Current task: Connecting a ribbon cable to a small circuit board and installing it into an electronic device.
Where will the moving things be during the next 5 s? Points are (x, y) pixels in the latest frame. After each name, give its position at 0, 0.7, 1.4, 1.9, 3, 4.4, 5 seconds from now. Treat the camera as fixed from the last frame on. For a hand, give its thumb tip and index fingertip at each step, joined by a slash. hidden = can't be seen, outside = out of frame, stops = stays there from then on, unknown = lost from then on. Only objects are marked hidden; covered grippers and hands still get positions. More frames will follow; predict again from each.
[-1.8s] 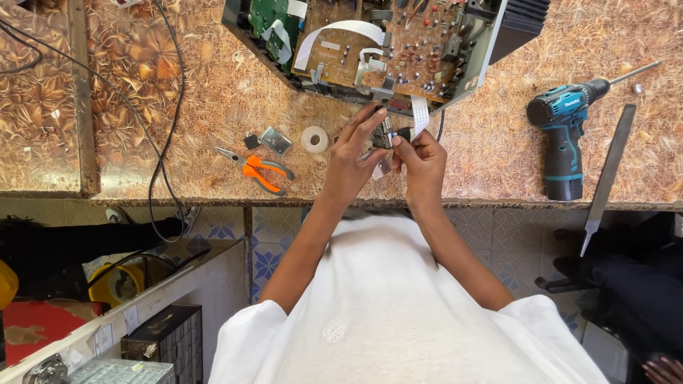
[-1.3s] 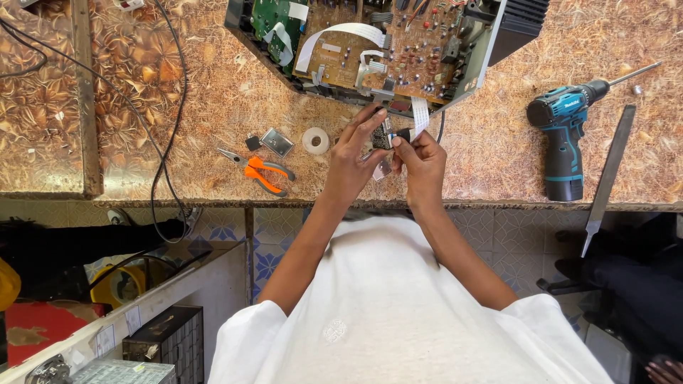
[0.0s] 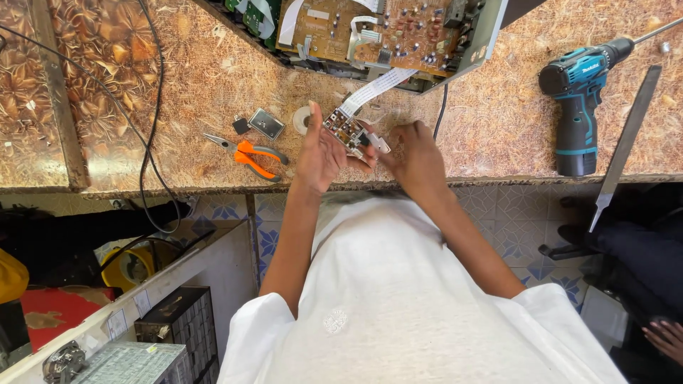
small circuit board module: (348, 130) (355, 132) (358, 136) (358, 134) (374, 135) (386, 131) (388, 124)
silver metal shield cover: (393, 140) (409, 126) (363, 136) (364, 135) (373, 138) (386, 134) (386, 122)
white ribbon cable: (376, 89) (381, 93) (392, 98) (396, 99) (389, 90) (389, 90) (389, 79)
left hand: (310, 115)/(363, 131) (316, 114)/(374, 120) (327, 115)/(381, 123) (335, 118)/(381, 125) (342, 122)/(361, 105) (370, 135)/(376, 122) (359, 125)/(370, 110)
right hand: (376, 154)/(393, 137) (405, 143)/(418, 116) (370, 151)/(376, 132) (370, 150)/(375, 131) (383, 144)/(382, 116) (385, 137)/(384, 119) (406, 127)/(399, 111)

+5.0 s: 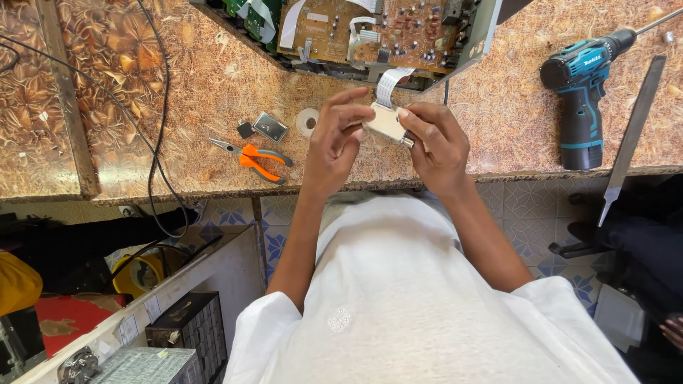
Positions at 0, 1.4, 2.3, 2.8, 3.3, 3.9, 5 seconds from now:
silver metal shield cover: (387, 123) (392, 130) (392, 130) (392, 130) (396, 127) (397, 136) (394, 118)
white ribbon cable: (388, 81) (401, 95) (410, 101) (413, 96) stops
left hand: (361, 127)/(370, 111) (389, 127)/(385, 103) (382, 128)/(388, 104) (385, 123)/(384, 96) (384, 111)/(382, 93) (395, 138)/(394, 105) (381, 114)/(382, 91)
right hand: (406, 127)/(400, 112) (398, 123)/(397, 110) (402, 122)/(403, 105) (403, 124)/(403, 114) (389, 147)/(401, 107) (419, 133)/(405, 111) (400, 131)/(402, 103)

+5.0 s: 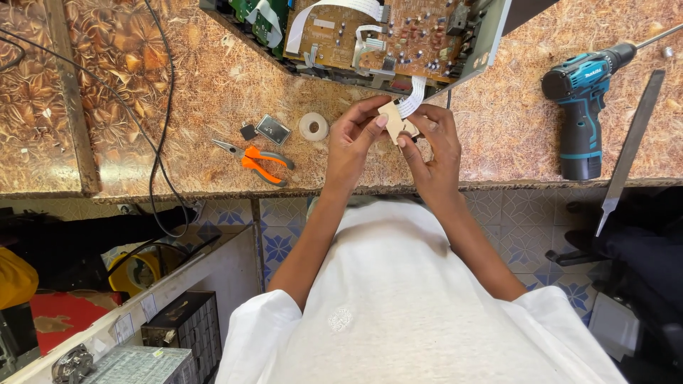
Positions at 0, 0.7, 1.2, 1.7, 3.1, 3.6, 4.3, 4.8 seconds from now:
small circuit board module: (398, 122) (407, 119) (399, 128) (390, 139) (408, 126) (384, 149) (392, 137) (407, 137)
silver metal shield cover: (397, 123) (398, 127) (399, 129) (390, 139) hidden hidden hidden hidden
silver metal shield cover: (273, 130) (273, 130) (273, 130) (273, 130) (273, 130) (273, 130) (256, 143) (259, 142)
white ribbon cable: (415, 97) (411, 104) (401, 97) (397, 97) (409, 91) (401, 103) (401, 97) (411, 93)
left hand: (384, 118)/(386, 95) (395, 127)/(389, 96) (384, 122)/(382, 97) (370, 122)/(379, 114) (390, 104)/(389, 124) (371, 146)/(392, 135) (391, 136)/(390, 107) (400, 142)/(405, 115)
right hand: (403, 135)/(406, 108) (415, 121)/(421, 102) (420, 130)/(421, 109) (417, 137)/(410, 125) (430, 133)/(418, 130) (401, 168)/(391, 154) (278, 159)/(266, 136) (282, 150)/(276, 129)

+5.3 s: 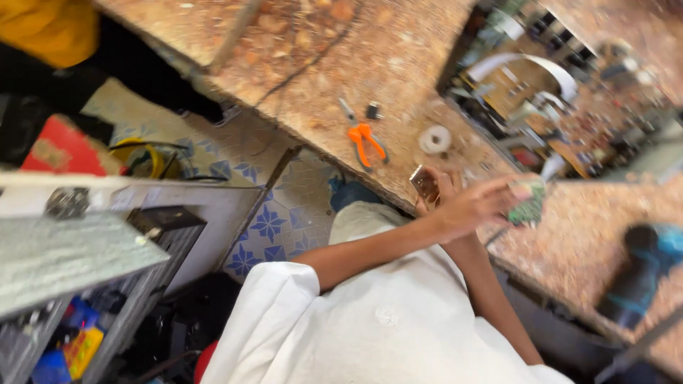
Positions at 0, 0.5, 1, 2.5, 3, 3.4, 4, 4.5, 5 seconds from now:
small circuit board module: (526, 203) (531, 195) (535, 194) (540, 191) (542, 189) (541, 192) (558, 191) stops
silver metal shield cover: (425, 183) (620, 233) (578, 204) (585, 191) (587, 192) (585, 194) (597, 192) (600, 191) (606, 216)
white ribbon cable: (552, 166) (562, 163) (570, 166) (566, 171) (569, 171) (569, 173) (576, 159) stops
left hand: (518, 194)/(537, 179) (506, 171)/(536, 172) (515, 182)/(538, 179) (508, 186)/(524, 175) (515, 182)/(532, 182) (512, 192)/(534, 176) (542, 208)/(570, 171) (550, 210)/(563, 164) (549, 203)/(561, 161)
right hand: (429, 192)/(438, 164) (573, 243)/(631, 232) (524, 221)/(572, 202) (534, 209)/(568, 203) (535, 210)/(559, 211) (522, 204)/(563, 200) (556, 216)/(572, 200) (557, 213)/(575, 198) (585, 225)/(595, 216)

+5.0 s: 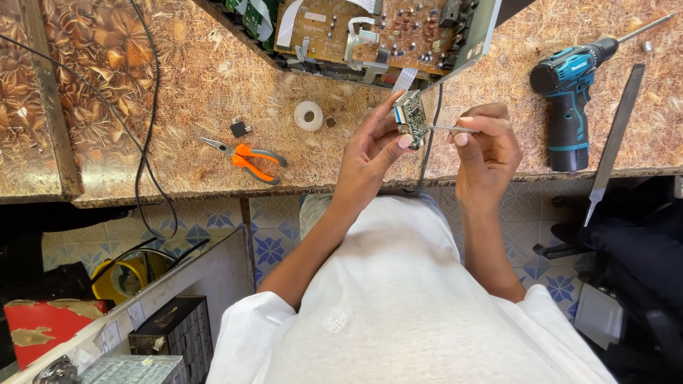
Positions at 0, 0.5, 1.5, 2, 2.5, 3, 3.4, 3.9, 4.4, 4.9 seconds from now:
silver metal shield cover: (452, 129) (444, 136) (429, 122) (424, 123) (426, 120) stops
right hand: (461, 132)/(464, 117) (464, 124)/(462, 111) (437, 99)/(431, 90) (434, 103)/(424, 85) (430, 116)/(430, 81) (415, 126)/(426, 83) (438, 123)/(424, 80) (438, 127)/(426, 85) stops

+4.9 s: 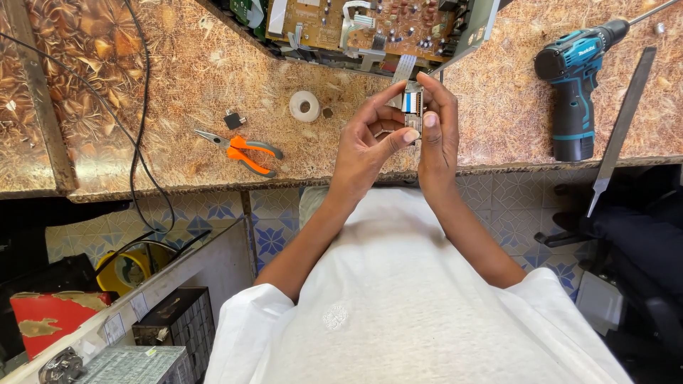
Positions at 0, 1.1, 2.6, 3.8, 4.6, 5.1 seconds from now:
small circuit board module: (413, 110) (405, 120) (422, 136) (416, 126) (421, 139) (424, 145)
white ribbon cable: (404, 68) (418, 83) (415, 88) (412, 84) (416, 84) (417, 86)
left hand: (414, 132)/(397, 82) (384, 126)/(400, 106) (406, 143)/(407, 120) (402, 135)/(401, 112) (420, 152)/(424, 124) (418, 156)/(424, 132)
right hand: (440, 119)/(429, 75) (397, 127)/(419, 109) (426, 148)/(432, 124) (423, 141)/(436, 113) (421, 145)/(427, 124) (419, 151)/(425, 135)

